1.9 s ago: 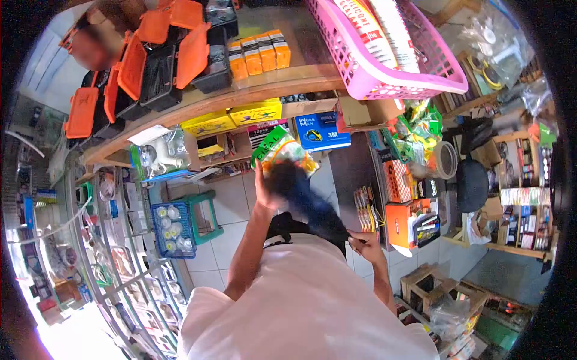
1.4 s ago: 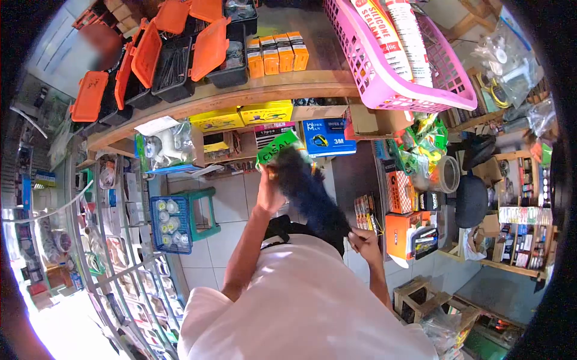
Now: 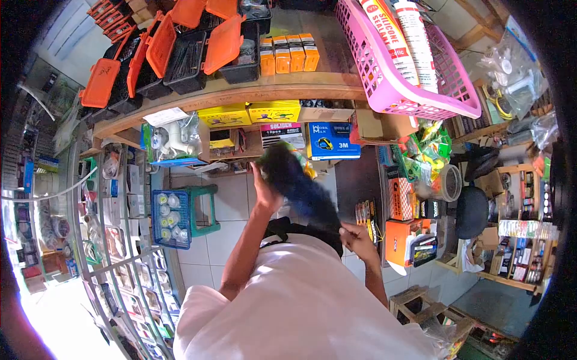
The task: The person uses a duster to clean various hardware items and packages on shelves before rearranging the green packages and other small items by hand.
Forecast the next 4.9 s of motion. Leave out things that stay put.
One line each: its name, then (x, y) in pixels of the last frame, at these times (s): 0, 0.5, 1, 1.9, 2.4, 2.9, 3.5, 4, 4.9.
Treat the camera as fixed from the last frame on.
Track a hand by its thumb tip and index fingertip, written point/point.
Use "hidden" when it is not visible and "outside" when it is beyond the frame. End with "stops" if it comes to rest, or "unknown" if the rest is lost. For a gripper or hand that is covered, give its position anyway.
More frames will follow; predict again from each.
black feather duster with pink handle: (307, 193) (312, 191) (313, 186) (317, 186) (302, 199) (300, 211) (327, 180) (291, 168) (286, 219)
green packet of orange parts: (293, 160) (267, 168) (263, 165) (281, 174) (297, 162) (281, 160) (278, 171) (298, 209) (253, 167)
left hand: (252, 162)/(282, 154) (247, 162)/(276, 148) (253, 164)/(270, 153) (280, 174)/(287, 168) (275, 175)/(290, 167) (276, 177)/(282, 160) (253, 168)/(280, 158) (298, 194)/(303, 181) (229, 180)/(261, 155)
right hand: (339, 233)/(336, 230) (341, 235)/(338, 232) (343, 229)/(340, 233) (348, 227)/(352, 236) (338, 229)/(341, 236) (341, 235)/(347, 243) (341, 230)/(344, 233) (310, 217)/(318, 209) (328, 247)/(326, 235)

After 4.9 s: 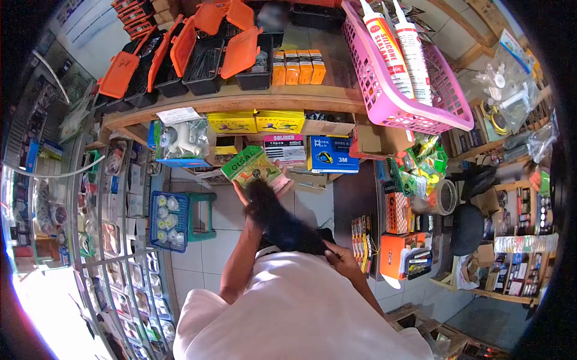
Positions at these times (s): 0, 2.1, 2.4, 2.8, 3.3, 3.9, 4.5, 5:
black feather duster with pink handle: (285, 225) (288, 220) (286, 224) (302, 202) (303, 188) (297, 197) (305, 205) (297, 167)
green packet of orange parts: (257, 171) (270, 172) (269, 176) (260, 179) (271, 184) (278, 202) (281, 205) (284, 203)
left hand: (233, 181)/(266, 160) (242, 179)/(277, 164) (246, 182)/(263, 164) (235, 184)/(260, 165) (261, 189)/(276, 172) (268, 179)/(290, 175) (275, 193)/(289, 190) (278, 189)/(290, 188)
right hand: (324, 253)/(323, 242) (324, 244)/(324, 238) (324, 246)/(323, 240) (328, 243)/(328, 238) (329, 230)/(333, 239) (336, 226)/(347, 233) (345, 228)/(356, 233) (359, 216)/(357, 217)

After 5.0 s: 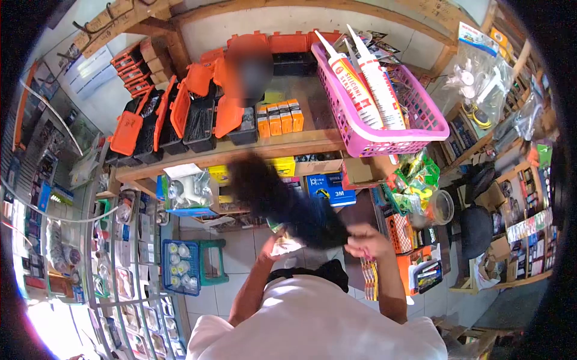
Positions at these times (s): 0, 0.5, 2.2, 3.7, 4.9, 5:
black feather duster with pink handle: (290, 207) (318, 124) (310, 145) (310, 145) (317, 127) (316, 123)
green packet of yellow parts: hidden (425, 183) (425, 183) (433, 181) (288, 239) (258, 236)
left hand: (279, 229)/(290, 227) (277, 233)/(284, 229) (349, 142)/(349, 135) (388, 210)/(391, 203) (281, 243)/(291, 237) (247, 238)/(261, 229)
right hand: (350, 242)/(349, 243) (338, 143)/(318, 152) (401, 214)/(396, 212) (443, 179)/(444, 175) (341, 171)/(321, 174) (332, 173)/(318, 166)

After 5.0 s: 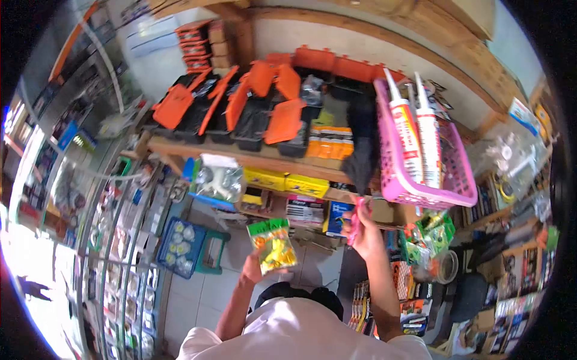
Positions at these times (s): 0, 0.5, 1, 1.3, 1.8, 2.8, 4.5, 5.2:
black feather duster with pink handle: (362, 157) (306, 235) (298, 246) (292, 243) (262, 244) (261, 240) (300, 224) (268, 206)
green packet of yellow parts: (272, 246) (232, 210) (246, 201) (239, 203) (247, 206) (246, 197) (244, 200) (286, 263)
left hand: (263, 245)/(278, 240) (218, 216)/(235, 203) (237, 210)/(251, 199) (230, 214)/(247, 204) (239, 229)/(234, 210) (220, 215)/(238, 203) (226, 205)/(242, 194) (272, 240)/(283, 236)
right hand: (364, 209)/(353, 199) (333, 298)/(331, 297) (329, 303)/(330, 290) (327, 300)/(328, 286) (309, 288)/(308, 274) (313, 283)/(310, 271) (324, 290)/(322, 278) (295, 274)/(301, 258)

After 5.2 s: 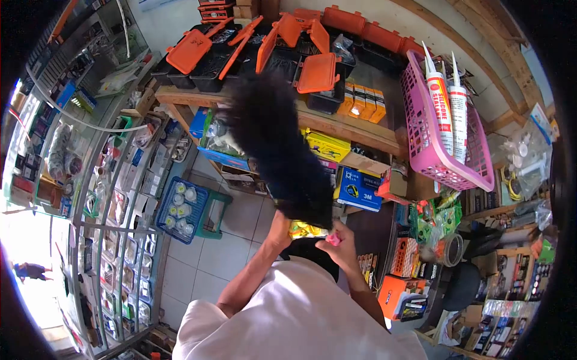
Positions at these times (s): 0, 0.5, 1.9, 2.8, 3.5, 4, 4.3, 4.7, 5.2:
black feather duster with pink handle: (288, 164) (256, 203) (287, 223) (292, 196) (294, 210) (296, 222) (297, 207) (288, 214) (301, 191)
green packet of yellow parts: (306, 229) (317, 198) (270, 154) (255, 180) (279, 164) (277, 157) (268, 157) (268, 156) (262, 176)
left hand: (292, 202)/(303, 198) (318, 227)/(320, 212) (234, 176)/(259, 159) (249, 191)/(261, 175) (265, 186)/(270, 174) (249, 172)/(271, 159) (255, 176)/(262, 161) (247, 169)/(261, 156) (244, 180)/(264, 168)
right hand: (317, 240)/(322, 223) (320, 236)/(325, 224) (331, 273)/(329, 264) (330, 255)/(323, 257) (339, 259)/(331, 261) (344, 264)/(337, 267) (338, 262)/(332, 263) (339, 259)/(333, 262) (338, 253)/(330, 254)

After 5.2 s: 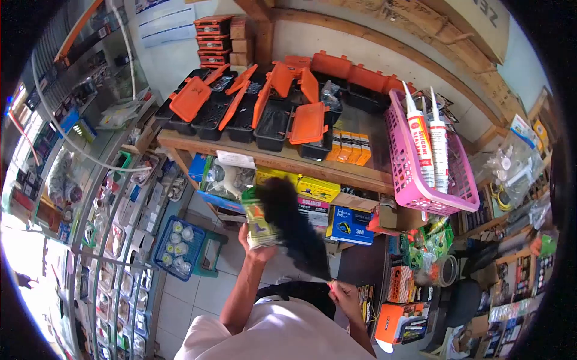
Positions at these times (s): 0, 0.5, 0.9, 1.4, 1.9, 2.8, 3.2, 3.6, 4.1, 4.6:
black feather duster with pink handle: (296, 232) (352, 188) (385, 164) (394, 172) (386, 215) stops
green packet of yellow parts: (260, 220) (241, 224) (254, 224) (314, 232) (383, 230) hidden hidden hidden hidden hidden
left hand: (243, 223)/(261, 212) (225, 227)/(235, 214) (242, 228)/(251, 219) (304, 230)/(309, 232) (375, 232)/(377, 229) (363, 219)/(363, 212) (383, 205)/(382, 199) (401, 223)/(400, 214) (414, 252)/(418, 245) (422, 273)/(423, 257)
right hand: (333, 286)/(326, 287) (357, 263)/(348, 265) (391, 214)/(384, 204) (404, 212)/(388, 205) (387, 244)/(380, 239) (399, 203)/(397, 197) (439, 260)/(430, 250) (455, 226)/(459, 215) (457, 230)/(459, 225) (467, 248)/(469, 241)

